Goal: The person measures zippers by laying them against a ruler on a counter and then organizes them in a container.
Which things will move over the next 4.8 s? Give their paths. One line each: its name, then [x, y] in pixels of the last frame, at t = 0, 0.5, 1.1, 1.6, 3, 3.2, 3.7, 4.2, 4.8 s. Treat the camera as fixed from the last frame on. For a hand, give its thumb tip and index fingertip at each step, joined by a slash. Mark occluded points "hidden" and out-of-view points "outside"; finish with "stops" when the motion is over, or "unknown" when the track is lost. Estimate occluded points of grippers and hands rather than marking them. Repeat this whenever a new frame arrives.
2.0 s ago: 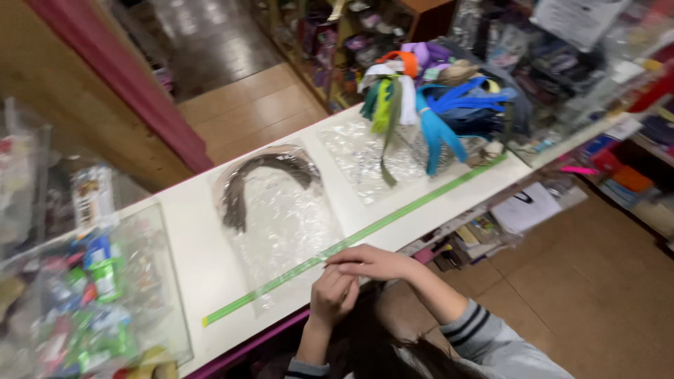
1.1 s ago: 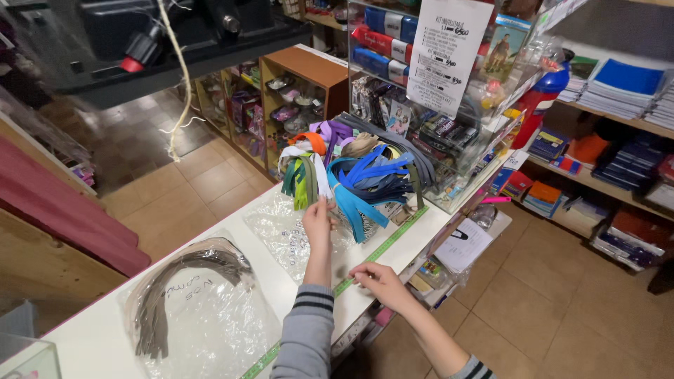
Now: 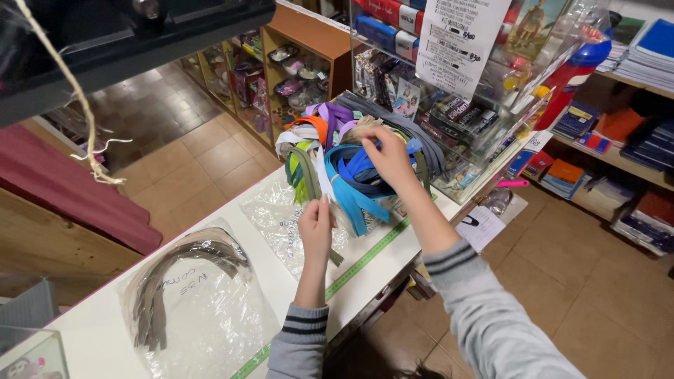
dark gray zipper: hidden hidden [390, 122] [392, 121] [407, 122] [363, 223] [262, 332] outside outside
left hand: [323, 196]/[331, 216] [328, 196]/[335, 215] [396, 187]/[386, 163] [395, 196]/[388, 173] [380, 195]/[393, 176] [345, 212]/[385, 196] [199, 339]/[216, 327] outside outside
right hand: [362, 142]/[357, 139] [360, 146]/[349, 145] [404, 138]/[404, 128] [413, 138]/[411, 123] [414, 134]/[432, 140] [376, 249]/[393, 251] [325, 364]/[306, 319] [301, 369]/[296, 346] outside

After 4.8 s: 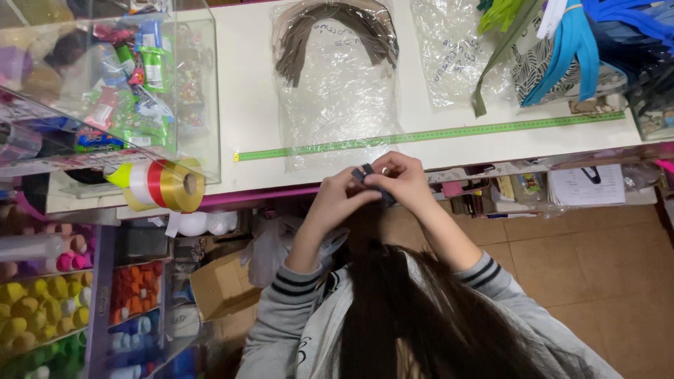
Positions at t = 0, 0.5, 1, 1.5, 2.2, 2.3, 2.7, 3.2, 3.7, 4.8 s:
dark gray zipper: [368, 177] [332, 170] [317, 178] [318, 173] [325, 171] [324, 171] [330, 170] [330, 170] [330, 170] [322, 161]
clear plastic bag of brown zippers: [339, 84] [339, 84] [339, 84] [339, 84] [339, 84] [339, 84] [336, 72] [343, 49] [347, 68] [347, 68]
left hand: [379, 199]/[373, 183] [303, 165]/[300, 164] [244, 176]/[242, 189] [247, 171]/[232, 172] [242, 171]/[216, 174] [255, 170]/[232, 171] [315, 158]/[294, 137] [310, 117]/[290, 100] [299, 142]/[292, 134] [273, 179]/[252, 167]
right hand: [365, 178]/[371, 165] [382, 181]/[376, 169] [394, 172]/[393, 166] [395, 170]/[394, 164] [397, 165]/[398, 151] [399, 166]/[399, 152] [394, 148]/[400, 124] [408, 111]/[419, 93] [417, 124]/[418, 120] [401, 170]/[401, 157]

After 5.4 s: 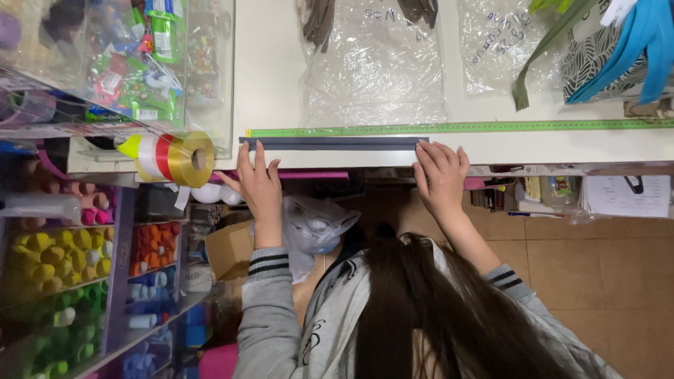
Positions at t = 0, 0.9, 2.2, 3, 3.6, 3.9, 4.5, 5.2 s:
dark gray zipper: [334, 143] [331, 143] [385, 108] [384, 63] [384, 44] outside [345, 11] [345, 11]
left hand: [280, 158]/[258, 143] [273, 155]/[262, 145] [347, 155]/[346, 153] [376, 127]/[371, 109] [375, 134]/[378, 127] [378, 146]/[379, 134] [368, 141]/[369, 141] [526, 155]/[531, 152]
right hand: [414, 164]/[416, 148] [415, 157]/[415, 149] [413, 156]/[420, 156] [382, 138]/[387, 109] [367, 86]/[365, 51] [336, 37]/[346, 2] [345, 97]/[341, 75] outside

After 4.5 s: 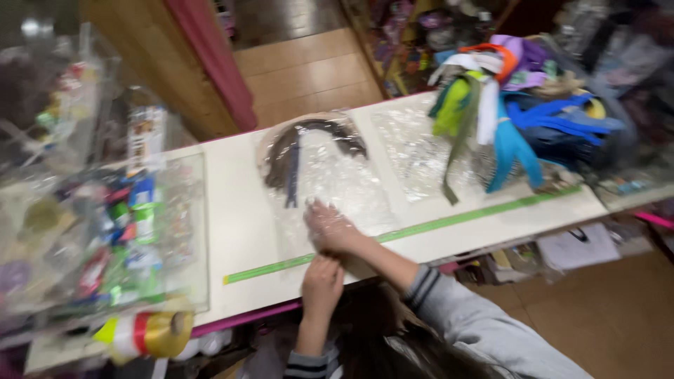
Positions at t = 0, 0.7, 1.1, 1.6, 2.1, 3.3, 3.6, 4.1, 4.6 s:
dark gray zipper: hidden [654, 106] [643, 111] [668, 96] [662, 173] [322, 289] [314, 293] [305, 283] [310, 281]
left hand: [340, 266]/[340, 267] [471, 257]/[474, 254] [536, 233]/[536, 233] [525, 220]/[529, 223] [509, 254]/[498, 222] [240, 311]/[245, 301] [246, 320]/[247, 305] [243, 311]/[238, 298] [243, 309]/[239, 297]
right hand: [311, 229]/[304, 211] [602, 195]/[600, 177] [638, 143]/[641, 143] outside/[668, 119] [549, 202]/[542, 177] [404, 266]/[404, 258] [389, 283]/[386, 275] [383, 275]/[379, 265] [392, 272]/[389, 263]

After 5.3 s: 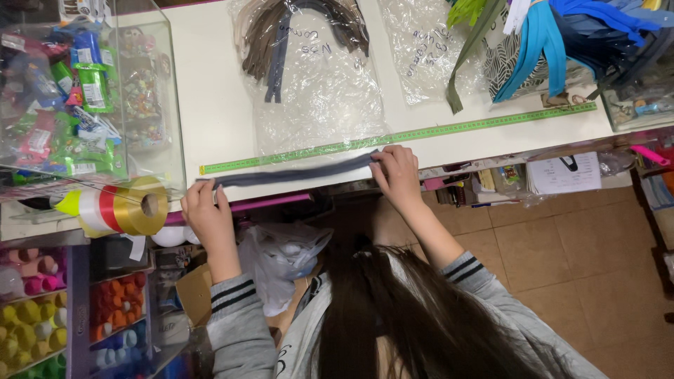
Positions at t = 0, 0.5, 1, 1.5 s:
dark gray zipper: [295, 174] [324, 175] [337, 98] [319, 61]
left hand: [217, 190]/[213, 182] [256, 202]/[256, 209] [306, 160]/[307, 155] [297, 128]/[281, 112]
right hand: [372, 166]/[373, 157] [396, 169]/[398, 163] [350, 170]/[346, 157] [319, 118]/[322, 97]

